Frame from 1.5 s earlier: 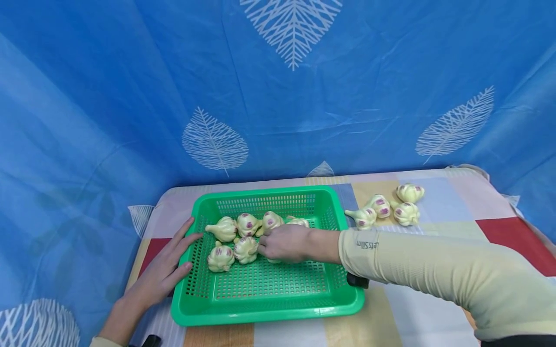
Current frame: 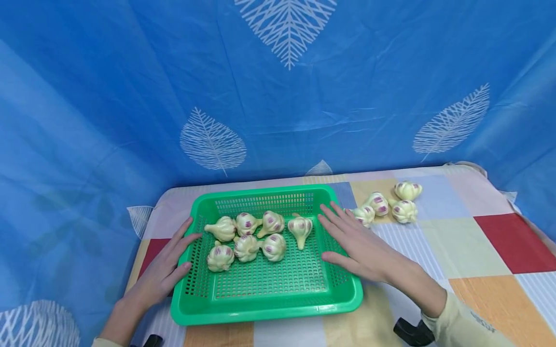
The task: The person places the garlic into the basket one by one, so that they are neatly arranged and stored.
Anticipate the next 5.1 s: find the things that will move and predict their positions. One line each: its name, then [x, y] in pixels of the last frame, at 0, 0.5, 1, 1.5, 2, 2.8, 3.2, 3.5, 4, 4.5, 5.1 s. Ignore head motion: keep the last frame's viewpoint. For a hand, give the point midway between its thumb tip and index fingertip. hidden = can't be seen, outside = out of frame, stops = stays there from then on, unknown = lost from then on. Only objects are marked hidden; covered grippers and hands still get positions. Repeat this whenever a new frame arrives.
white garlic bulb with purple marks: [404, 211] [404, 211] [404, 211] [404, 211] [404, 211] [402, 209] [402, 210] [401, 211] [417, 207] [410, 198] [353, 212]
right hand: [322, 235] [389, 238] [432, 247] [431, 228] [417, 209] [405, 207] [402, 208] [402, 210] [419, 207] [413, 198] [351, 216]

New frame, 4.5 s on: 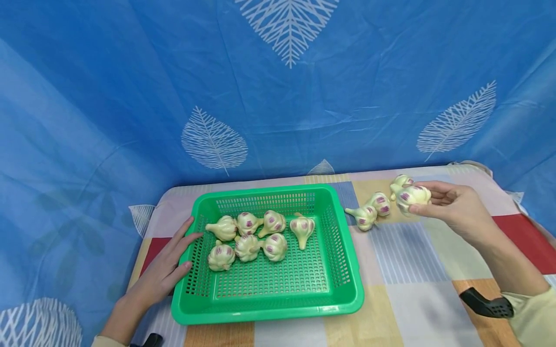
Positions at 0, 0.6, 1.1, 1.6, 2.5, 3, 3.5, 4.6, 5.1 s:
white garlic bulb with purple marks: [413, 199] [355, 213] [313, 240] [300, 254] [290, 250] stops
right hand: [416, 198] [352, 216] [310, 248] [301, 260] [289, 251] [289, 246] [334, 229] [427, 213] [421, 190]

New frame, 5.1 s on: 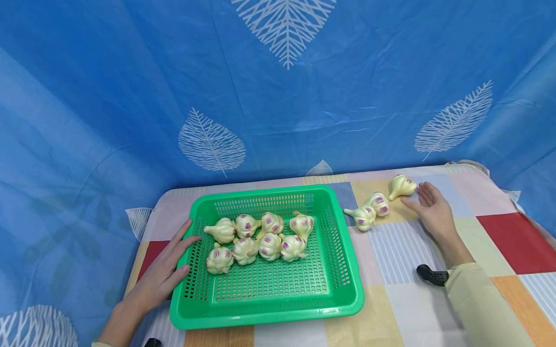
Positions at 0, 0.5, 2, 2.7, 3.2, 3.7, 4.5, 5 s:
white garlic bulb with purple marks: [402, 186] [402, 185] [401, 169] [339, 183] [278, 226] [231, 273] [220, 295] [218, 298]
right hand: [420, 189] [409, 179] [404, 166] [337, 183] [274, 232] [226, 280] [218, 301] [210, 298]

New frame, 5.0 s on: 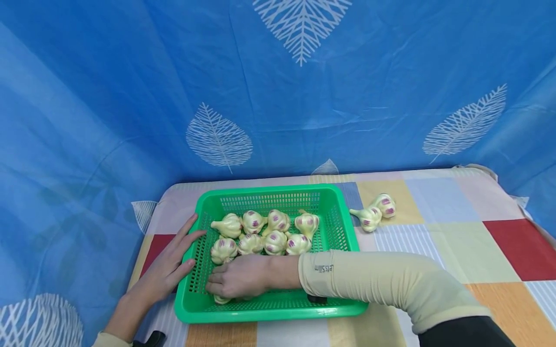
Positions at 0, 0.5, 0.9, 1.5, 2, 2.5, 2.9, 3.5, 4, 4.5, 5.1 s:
right hand: [214, 294] [213, 293] [208, 293] [249, 269] [299, 242] [352, 229] [396, 231] [403, 216] [390, 202] [383, 201] [388, 199]

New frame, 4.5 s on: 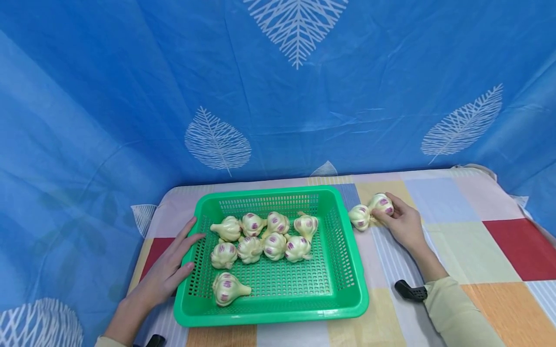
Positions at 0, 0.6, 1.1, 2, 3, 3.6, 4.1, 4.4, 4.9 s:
white garlic bulb with purple marks: [381, 205] [384, 204] [393, 192] [346, 203] [279, 255] [255, 279] [248, 290] stops
right hand: [382, 202] [387, 200] [395, 189] [343, 202] [274, 255] [255, 286] [251, 297] [250, 301] [240, 295]

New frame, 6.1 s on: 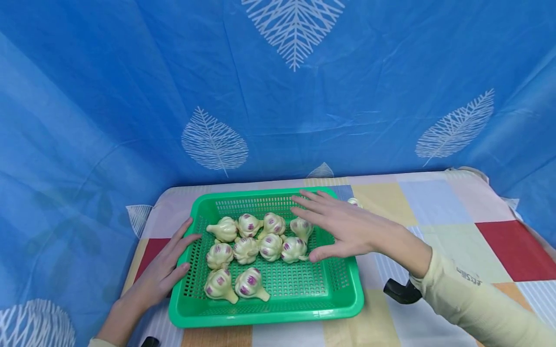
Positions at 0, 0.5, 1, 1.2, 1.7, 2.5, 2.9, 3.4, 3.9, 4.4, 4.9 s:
white garlic bulb with purple marks: [354, 202] [354, 202] [354, 202] [354, 202] [354, 202] [354, 209] [355, 210] [359, 205] [373, 196] [357, 205] [324, 229]
right hand: [300, 234] [355, 222] [389, 231] [390, 233] [374, 222] [355, 209] [356, 209] [362, 205] [377, 196] [361, 202] [326, 226]

